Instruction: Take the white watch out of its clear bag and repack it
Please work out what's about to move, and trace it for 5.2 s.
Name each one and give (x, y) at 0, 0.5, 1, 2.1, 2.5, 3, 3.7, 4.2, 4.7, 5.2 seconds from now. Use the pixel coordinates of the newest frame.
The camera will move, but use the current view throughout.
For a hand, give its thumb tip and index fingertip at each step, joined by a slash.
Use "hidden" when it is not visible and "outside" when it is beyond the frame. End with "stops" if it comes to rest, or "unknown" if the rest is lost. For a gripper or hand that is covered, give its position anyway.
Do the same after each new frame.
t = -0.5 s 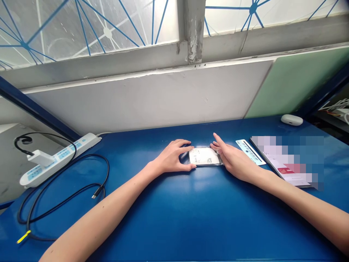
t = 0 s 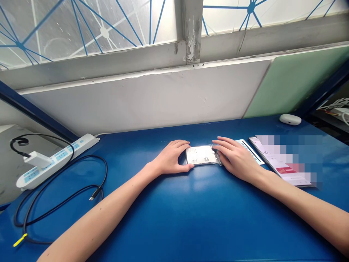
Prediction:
white wristwatch: hidden hidden hidden hidden hidden hidden hidden (219, 156) (218, 155) (230, 133)
left hand: (193, 168)/(194, 148) (191, 166)/(193, 148) (200, 166)/(195, 149) stops
right hand: (220, 153)/(211, 151) (217, 155)/(211, 150) (216, 158)/(210, 150) (214, 161)/(211, 158) (214, 159)/(211, 157) (218, 158)/(215, 154) (215, 161)/(209, 154) (218, 161)/(216, 154) (216, 159)/(210, 153) (240, 131)/(231, 128)

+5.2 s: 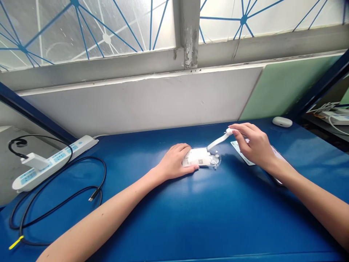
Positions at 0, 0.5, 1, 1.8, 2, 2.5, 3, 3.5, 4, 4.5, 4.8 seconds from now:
white wristwatch: (226, 135) (219, 145) (209, 158) (204, 124) (197, 128) (198, 138) stops
clear plastic bag with white label: (200, 158) (200, 158) (198, 158) (191, 153) stops
left hand: (198, 168)/(194, 152) (199, 168)/(195, 152) (198, 168)/(193, 147) (206, 147)/(210, 154) (203, 143)/(209, 151) (204, 149)/(214, 160) (203, 150)/(213, 157) (202, 149)/(211, 156) (205, 151)/(215, 162) (202, 151)/(213, 159) (201, 150)/(212, 157)
right hand: (234, 132)/(227, 129) (224, 144)/(217, 139) (216, 159)/(209, 152) (207, 109)/(199, 121) (204, 108)/(191, 120) (193, 128)/(182, 131) (194, 124)/(181, 130) (191, 130)/(182, 132) (192, 125)/(180, 133) (196, 122)/(181, 130) (197, 120)/(181, 128)

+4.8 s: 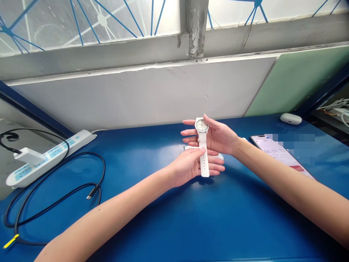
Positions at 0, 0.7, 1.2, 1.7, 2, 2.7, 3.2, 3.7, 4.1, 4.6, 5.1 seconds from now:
white wristwatch: (202, 133) (202, 133) (205, 128) (206, 131) (205, 132) (207, 129) (207, 122) (195, 129) (205, 138) (207, 138) (206, 133)
left hand: (206, 147)/(218, 155) (207, 148)/(219, 156) (209, 146)/(213, 148) (210, 151)/(218, 153) (215, 152)/(221, 154) (210, 147)/(219, 152) (207, 141)/(212, 139) (203, 140)/(207, 141) (214, 149)/(219, 160) (215, 148)/(222, 158) (210, 142)/(213, 148)
right hand: (202, 115)/(185, 123) (202, 116)/(187, 125) (206, 112)/(191, 119) (199, 120)/(191, 125) (196, 128)/(187, 127) (200, 121)/(193, 115) (209, 111)/(203, 109) (196, 121)/(194, 126) (201, 113)/(188, 125) (203, 112)/(185, 124) (200, 116)/(187, 121)

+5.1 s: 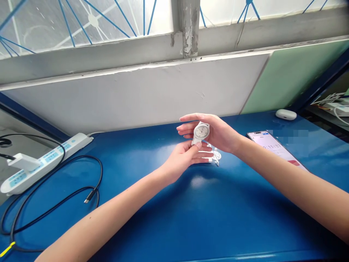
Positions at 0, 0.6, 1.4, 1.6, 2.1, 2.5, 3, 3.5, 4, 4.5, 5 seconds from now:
white wristwatch: (201, 132) (204, 146) (218, 144) (221, 145) (215, 149) (212, 150) hidden hidden hidden hidden hidden
clear plastic bag with white label: (209, 155) (209, 155) (202, 152) stops
left hand: (206, 141)/(209, 147) (199, 152)/(204, 145) (201, 160)/(200, 147) (199, 157)/(200, 146) (200, 159)/(199, 146) stops
right hand: (195, 116)/(182, 121) (213, 154)/(205, 142) (226, 146)/(220, 145) (227, 145)/(222, 144) (219, 152)/(212, 148) (218, 153)/(212, 149) (217, 153)/(211, 139) (216, 155)/(209, 138) (218, 152)/(211, 144) (214, 160)/(206, 151) (214, 158)/(204, 149)

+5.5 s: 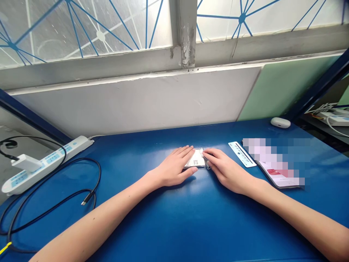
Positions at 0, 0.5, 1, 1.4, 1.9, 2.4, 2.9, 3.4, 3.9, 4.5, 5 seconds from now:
white wristwatch: hidden hidden hidden hidden hidden (207, 154) (201, 162) (200, 162) (198, 161) stops
clear plastic bag with white label: (196, 158) (197, 158) (196, 159) (197, 160) (203, 162) (207, 156) (204, 164) (201, 163) stops
left hand: (196, 170)/(197, 151) (199, 177)/(198, 151) (198, 177)/(198, 151) (195, 170)/(198, 152) (195, 169)/(201, 154) (197, 175)/(191, 140) (197, 182)/(198, 148) (195, 177)/(196, 149) stops
right hand: (210, 164)/(199, 157) (203, 170)/(198, 155) (201, 176)/(196, 155) (208, 161)/(200, 155) (215, 157)/(207, 156) (218, 143)/(215, 148) (210, 154)/(203, 145) (208, 174)/(200, 147) (204, 170)/(198, 148) (202, 162)/(196, 148) (205, 164)/(197, 148)

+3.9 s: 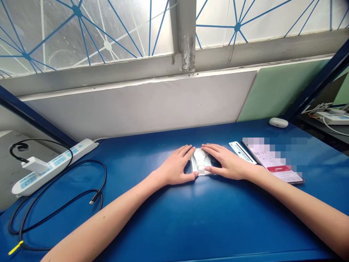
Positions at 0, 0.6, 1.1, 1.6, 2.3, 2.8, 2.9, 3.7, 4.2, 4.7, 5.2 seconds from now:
left hand: (198, 174)/(196, 149) (197, 174)/(196, 149) (197, 174)/(196, 149) (198, 175)/(192, 147) (199, 176)/(191, 147) (198, 182)/(192, 148) stops
right hand: (207, 169)/(200, 148) (204, 161)/(198, 148) (207, 163)/(199, 148) (210, 172)/(203, 147) stops

